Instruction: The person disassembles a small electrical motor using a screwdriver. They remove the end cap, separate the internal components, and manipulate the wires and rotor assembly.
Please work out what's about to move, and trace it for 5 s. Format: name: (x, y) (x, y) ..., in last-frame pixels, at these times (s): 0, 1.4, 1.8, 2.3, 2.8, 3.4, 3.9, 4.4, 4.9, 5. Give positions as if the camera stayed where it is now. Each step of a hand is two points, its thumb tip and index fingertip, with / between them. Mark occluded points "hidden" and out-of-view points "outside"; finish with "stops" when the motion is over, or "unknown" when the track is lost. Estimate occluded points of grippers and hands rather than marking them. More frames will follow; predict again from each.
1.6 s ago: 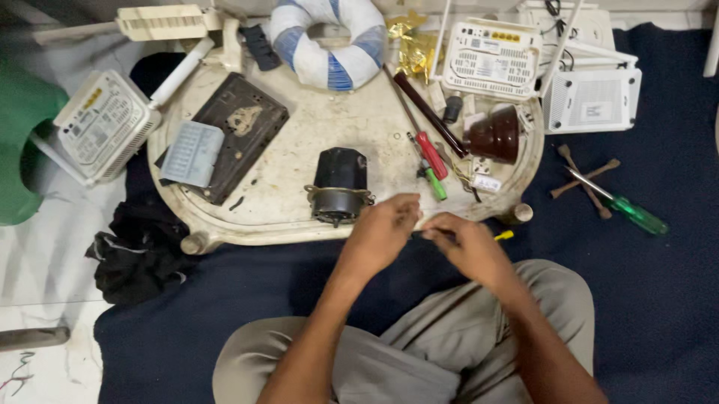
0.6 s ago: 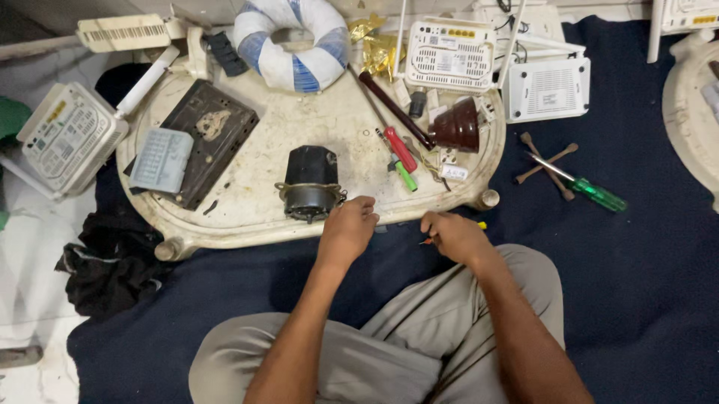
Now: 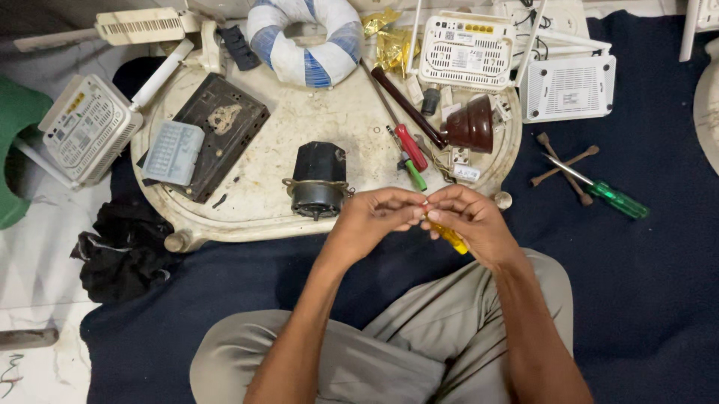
yellow tester screwdriver: (447, 235) (376, 199) (388, 193) (411, 183) stops
small light-green screwdriver: (411, 169) (411, 169) (411, 169) (398, 170) (388, 164) (403, 191) (405, 202) (397, 204) (408, 222) (408, 221)
left hand: (414, 214)/(419, 202) (374, 193)/(375, 197) (382, 195)/(381, 199) (379, 189)/(373, 182) (362, 152)/(358, 130) (391, 184)/(406, 171) (381, 179)/(392, 165) (377, 176)/(392, 169) (386, 180)/(401, 174) (389, 180)/(406, 176)
right hand: (434, 214)/(429, 204) (404, 211)/(406, 195) (411, 190)/(424, 184) (413, 190)/(418, 188) (415, 190)/(419, 179) (410, 212)/(397, 201) (406, 219)/(397, 215) (403, 216)/(390, 222) (410, 210)/(398, 222) (414, 208)/(401, 221)

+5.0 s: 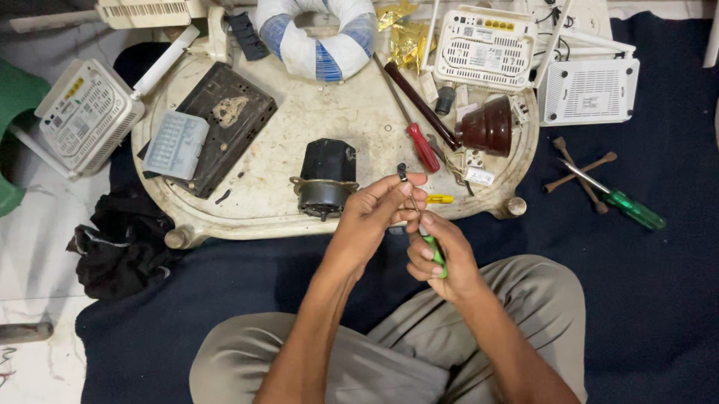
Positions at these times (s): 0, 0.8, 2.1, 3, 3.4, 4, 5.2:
small light-green screwdriver: (425, 232) (431, 220) (421, 213) (429, 223) (450, 215) (424, 195) (387, 202)
left hand: (404, 188)/(421, 184) (406, 183)/(422, 172) (401, 170)/(413, 165) (399, 179)/(414, 175) (419, 168)/(430, 167) (401, 144)/(411, 144) (356, 160)/(372, 155)
right hand: (428, 217)/(414, 230) (438, 212)/(418, 225) (430, 212)/(411, 228) (433, 214)/(418, 229) (443, 204)/(426, 219) (441, 183)/(421, 202) (387, 198)/(386, 214)

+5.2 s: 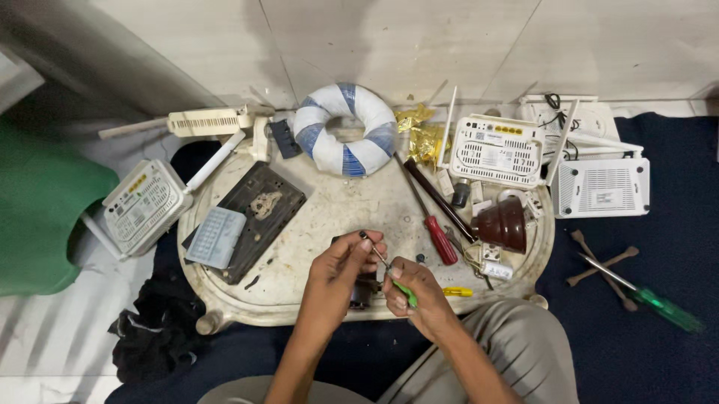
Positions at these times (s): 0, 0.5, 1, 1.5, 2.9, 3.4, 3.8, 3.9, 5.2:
yellow tester screwdriver: (454, 292) (454, 292) (454, 292) (454, 292) (454, 292) (454, 292) (454, 292) (454, 292) (372, 219)
small light-green screwdriver: (397, 281) (428, 261) (412, 253) (408, 249) (465, 219) (561, 234) (547, 214) (539, 251) (539, 251)
round metal motor body: (362, 292) (362, 292) (362, 292) (362, 292) (362, 292) (362, 292) (362, 292) (362, 292) (355, 265)
black vented motor end cap: (340, 242) (340, 242) (340, 242) (340, 242) (340, 242) (340, 242) (340, 242) (340, 242) (357, 238)
left hand: (366, 242)/(380, 235) (400, 208)/(412, 208) (381, 211)/(393, 203) (363, 206)/(374, 205) (421, 243)/(428, 231) (411, 244)/(420, 236) (400, 232)/(410, 228) (400, 228)/(410, 225) (331, 252)/(335, 239)
right hand: (396, 269)/(396, 284) (427, 244)/(425, 261) (414, 240)/(412, 260) (403, 240)/(395, 245) (465, 222)/(466, 212) (558, 227)/(560, 220) (528, 222)/(532, 221) (469, 236)/(469, 231) (378, 256)/(380, 249)

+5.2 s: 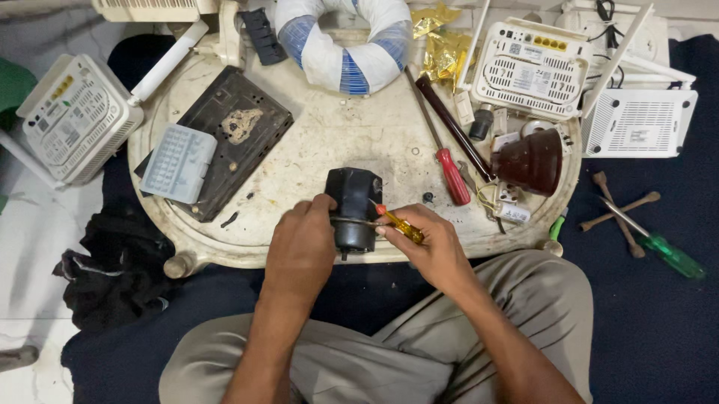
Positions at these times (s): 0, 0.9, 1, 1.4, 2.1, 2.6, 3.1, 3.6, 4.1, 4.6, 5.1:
yellow tester screwdriver: (402, 226) (424, 195) (424, 194) (437, 184) (470, 183) (473, 191) (451, 205) (434, 217) (433, 255) (436, 269) (439, 260)
round metal motor body: (353, 236) (370, 228) (370, 228) (386, 236) (402, 219) (391, 230) (400, 180) (409, 175) (404, 168) (404, 163) (407, 156)
black vented motor end cap: (354, 193) (374, 184) (373, 184) (380, 190) (409, 178) (402, 202) (402, 213) (402, 208) (401, 199) stops
left hand: (325, 221)/(330, 203) (346, 201)/(343, 182) (347, 198)/(342, 183) (366, 211)/(364, 202) (389, 252)/(401, 241) (381, 259)/(361, 229) (409, 246)/(389, 177) (415, 238)/(391, 166) (409, 224)/(384, 163) (406, 236)/(388, 159) (405, 232)/(392, 153)
right hand: (383, 229)/(385, 218) (406, 205)/(403, 204) (407, 203)/(403, 204) (423, 190)/(417, 200) (449, 173)/(444, 180) (427, 210)/(448, 201) (415, 222)/(437, 222) (443, 230)/(424, 237) (422, 234)/(395, 234) (426, 241)/(411, 249) (431, 239)/(411, 246)

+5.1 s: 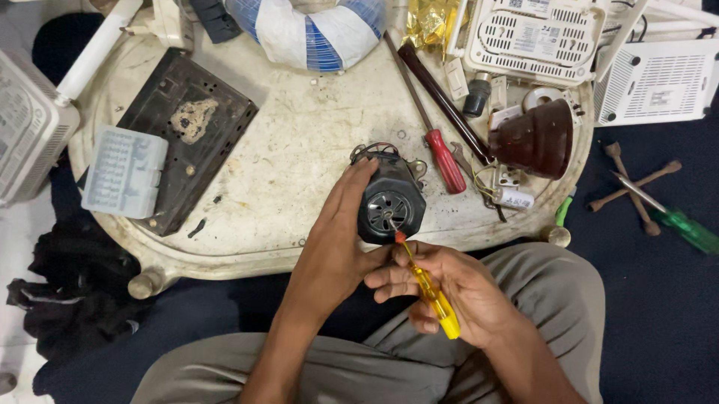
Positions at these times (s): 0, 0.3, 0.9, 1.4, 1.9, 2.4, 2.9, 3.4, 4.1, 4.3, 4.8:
yellow tester screwdriver: (430, 290) (429, 286) (428, 281) (445, 265) (433, 242) (415, 272) (353, 261) (354, 267) (356, 296) (351, 274) (350, 274)
round metal motor body: (391, 163) (390, 160) (390, 156) (381, 172) (390, 169) (371, 196) (367, 185) (359, 218) (369, 180) stops
black vented motor end cap: (391, 206) (391, 206) (393, 199) (413, 165) (433, 180) (401, 207) (369, 222) (388, 217) (365, 224) stops
left hand: (393, 250)/(372, 160) (393, 247)/(373, 159) (388, 251)/(372, 158) (430, 305)/(474, 251) (419, 264)/(428, 230) (407, 292)/(423, 252) (363, 270)/(340, 247) (363, 272)/(330, 268) (372, 297)/(363, 267) (352, 291)/(334, 285) (350, 281)/(331, 304)
right hand: (422, 255)/(401, 263) (423, 251)/(398, 259) (417, 248)/(398, 251) (436, 205)/(413, 204) (435, 228)/(415, 229) (385, 231)/(421, 172) (342, 252)/(384, 182) (359, 246)/(416, 185) (356, 251)/(386, 204) (348, 257)/(384, 205) (340, 250)/(381, 204)

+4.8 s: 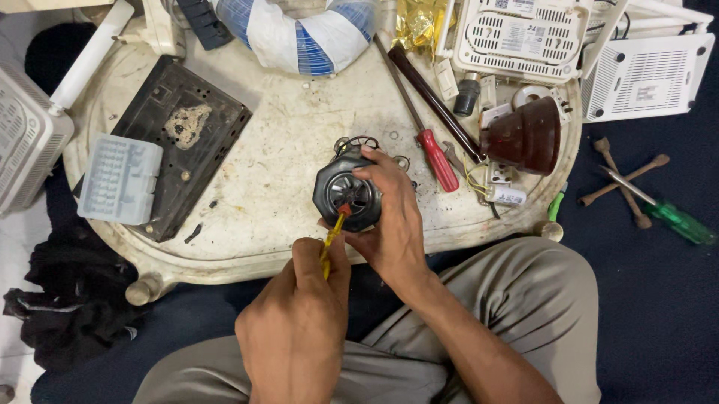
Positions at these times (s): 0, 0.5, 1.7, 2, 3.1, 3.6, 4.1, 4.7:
yellow tester screwdriver: (333, 238) (321, 234) (364, 189) (335, 178) (315, 195) hidden hidden (310, 224)
round metal motor body: (355, 153) (355, 152) (348, 155) (349, 159) (354, 178) (362, 173) (375, 170) (373, 161)
black vented motor end cap: (347, 192) (346, 192) (357, 193) (357, 202) (420, 163) (425, 167) (461, 176) (460, 203)
left hand: (333, 245)/(315, 267) (338, 244)/(301, 229) (351, 205)/(339, 201) (341, 195)/(329, 196) (331, 225)/(295, 196) (372, 210)/(334, 164) (374, 214)/(335, 165) (411, 225)/(402, 179)
right hand: (325, 221)/(361, 170) (332, 224)/(362, 172) (349, 214)/(368, 170) (333, 224)/(365, 177) (406, 181)/(459, 135) (435, 163)/(457, 149) (524, 167)/(469, 148) (527, 174)/(462, 152)

